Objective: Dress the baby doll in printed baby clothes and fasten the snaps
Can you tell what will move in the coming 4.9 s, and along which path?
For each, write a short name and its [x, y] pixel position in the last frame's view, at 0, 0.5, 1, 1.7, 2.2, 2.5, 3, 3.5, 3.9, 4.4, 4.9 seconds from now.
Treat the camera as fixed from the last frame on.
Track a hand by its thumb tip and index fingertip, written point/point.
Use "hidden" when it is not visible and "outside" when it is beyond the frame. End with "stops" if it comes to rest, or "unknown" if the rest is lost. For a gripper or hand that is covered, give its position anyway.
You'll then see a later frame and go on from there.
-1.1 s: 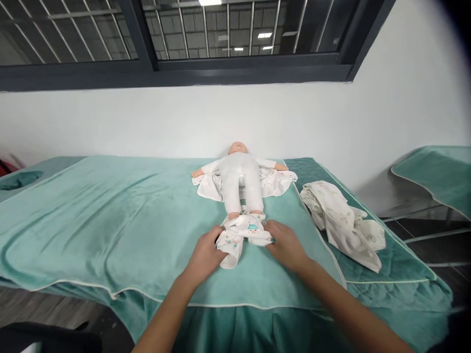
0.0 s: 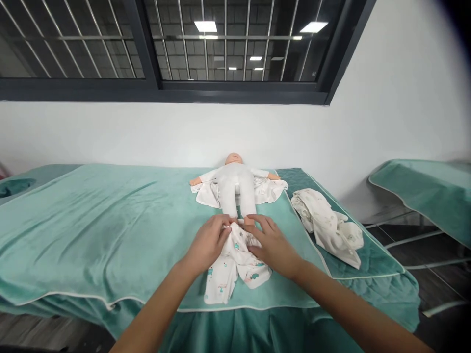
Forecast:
baby doll: [235, 182] [235, 182] [235, 182] [235, 182] [235, 182] [235, 182] [236, 184] [236, 180] [224, 175] [176, 182] [162, 185]
white baby pants with teal print: [234, 259] [245, 285] hidden hidden hidden [248, 172] [203, 230] [202, 238] stops
left hand: [229, 227]/[232, 226] [235, 242]/[238, 229] unknown
right hand: [253, 242]/[242, 228] [273, 234]/[275, 229] unknown

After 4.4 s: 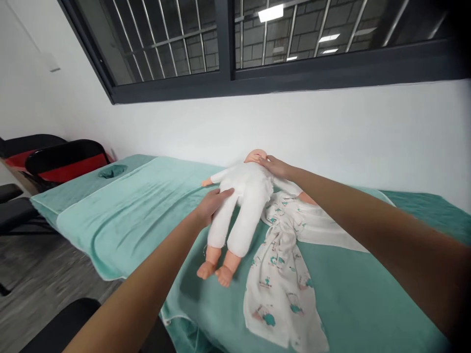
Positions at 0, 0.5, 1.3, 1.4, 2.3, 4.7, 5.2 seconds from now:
baby doll: [245, 188] [223, 185] stops
white baby pants with teal print: [281, 279] [281, 279] [350, 314] outside hidden hidden hidden
white baby shirt with teal print: [320, 226] [320, 226] [384, 238] [431, 263] outside hidden hidden
left hand: [234, 190]/[234, 193] [212, 186]/[211, 192] [338, 228]/[350, 215] [367, 220]/[374, 196] unknown
right hand: [257, 155]/[258, 160] [238, 160]/[239, 164] [361, 201]/[343, 198] [405, 219]/[375, 213] outside/[452, 265] unknown

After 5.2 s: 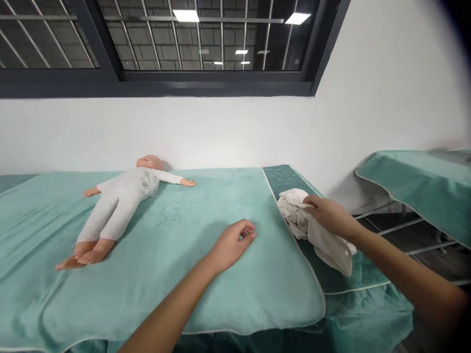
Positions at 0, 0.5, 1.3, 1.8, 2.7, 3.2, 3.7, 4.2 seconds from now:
cream printed baby shirt with snaps: [318, 227] [306, 180] [246, 204] [245, 209] [232, 210] [226, 213] [226, 203] [226, 202]
cream printed baby pants: [322, 229] [298, 215] [309, 227] [326, 239] stops
left hand: [256, 232]/[258, 232] [284, 182]/[280, 178] [229, 169]/[227, 174] [238, 186]/[245, 184] [190, 184]/[188, 187] [208, 202]/[212, 199] [213, 191]/[208, 180] [215, 191]/[210, 186]
right hand: [307, 205]/[303, 204] [309, 137]/[302, 134] [309, 231]/[304, 218] [248, 196]/[243, 186] [265, 170]/[265, 173] [233, 196]/[233, 194] [233, 193]/[240, 180] [235, 191]/[241, 182]

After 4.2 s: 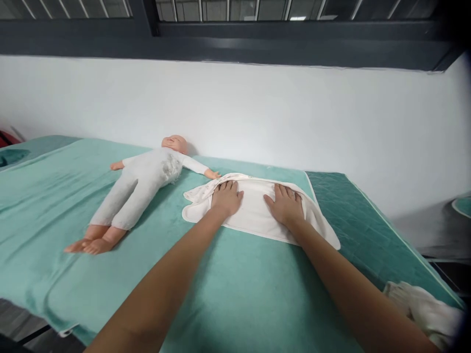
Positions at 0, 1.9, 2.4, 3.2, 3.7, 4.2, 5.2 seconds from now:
baby doll: [146, 174] [264, 210] [262, 211] [263, 212] [268, 208] [268, 207] [253, 199]
cream printed baby shirt with snaps: [255, 208] [235, 210] [223, 209] [225, 209] [225, 210] [224, 203] [237, 191]
left hand: [242, 191]/[237, 181] [242, 203]/[243, 201] [217, 192]/[219, 188] [203, 178]/[205, 181] [214, 180]/[216, 183] [228, 180]/[231, 183] [252, 160]/[252, 166]
right hand: [267, 196]/[276, 185] [273, 166]/[282, 161] [213, 181]/[217, 178] [222, 182]/[220, 176] [223, 183]/[229, 179] [229, 184]/[228, 174] [278, 193]/[278, 183]

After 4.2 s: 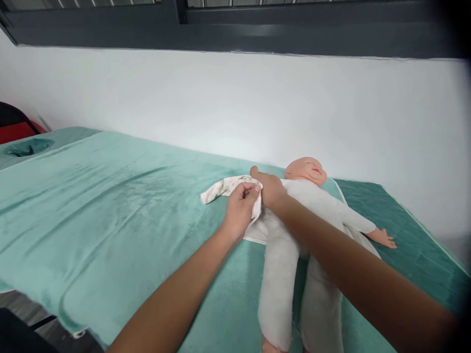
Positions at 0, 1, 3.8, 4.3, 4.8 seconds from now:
baby doll: [305, 221] [288, 210] [288, 230] stops
cream printed baby shirt with snaps: [250, 211] [263, 197] [265, 209] stops
left hand: [260, 186]/[260, 189] [286, 164]/[285, 170] outside unknown
right hand: [253, 188]/[251, 177] [318, 205]/[313, 192] unknown

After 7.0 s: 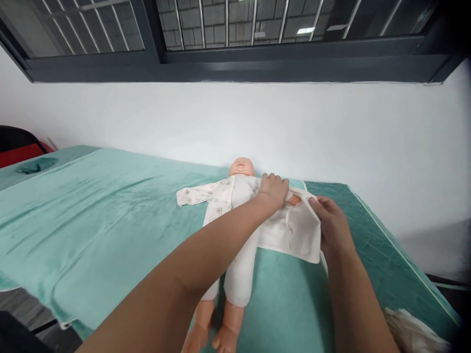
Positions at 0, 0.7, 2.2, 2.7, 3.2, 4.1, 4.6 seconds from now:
baby doll: [239, 201] [233, 226] [233, 226] [233, 226] [233, 226] [233, 226] hidden
cream printed baby shirt with snaps: [283, 227] [236, 211] [237, 211] [237, 211] [237, 211] [237, 211] hidden
cream printed baby pants: [416, 333] [416, 333] hidden outside [335, 301] [222, 317] [140, 328]
left hand: [282, 195]/[282, 185] [240, 174]/[240, 173] [49, 321]/[54, 307] [219, 351]/[232, 313] [233, 311]/[242, 290] [185, 278]/[189, 257] unknown
right hand: [311, 198]/[313, 200] [266, 223]/[259, 203] [285, 273]/[284, 242] outside [386, 338]/[371, 300] [227, 352]/[246, 316] unknown

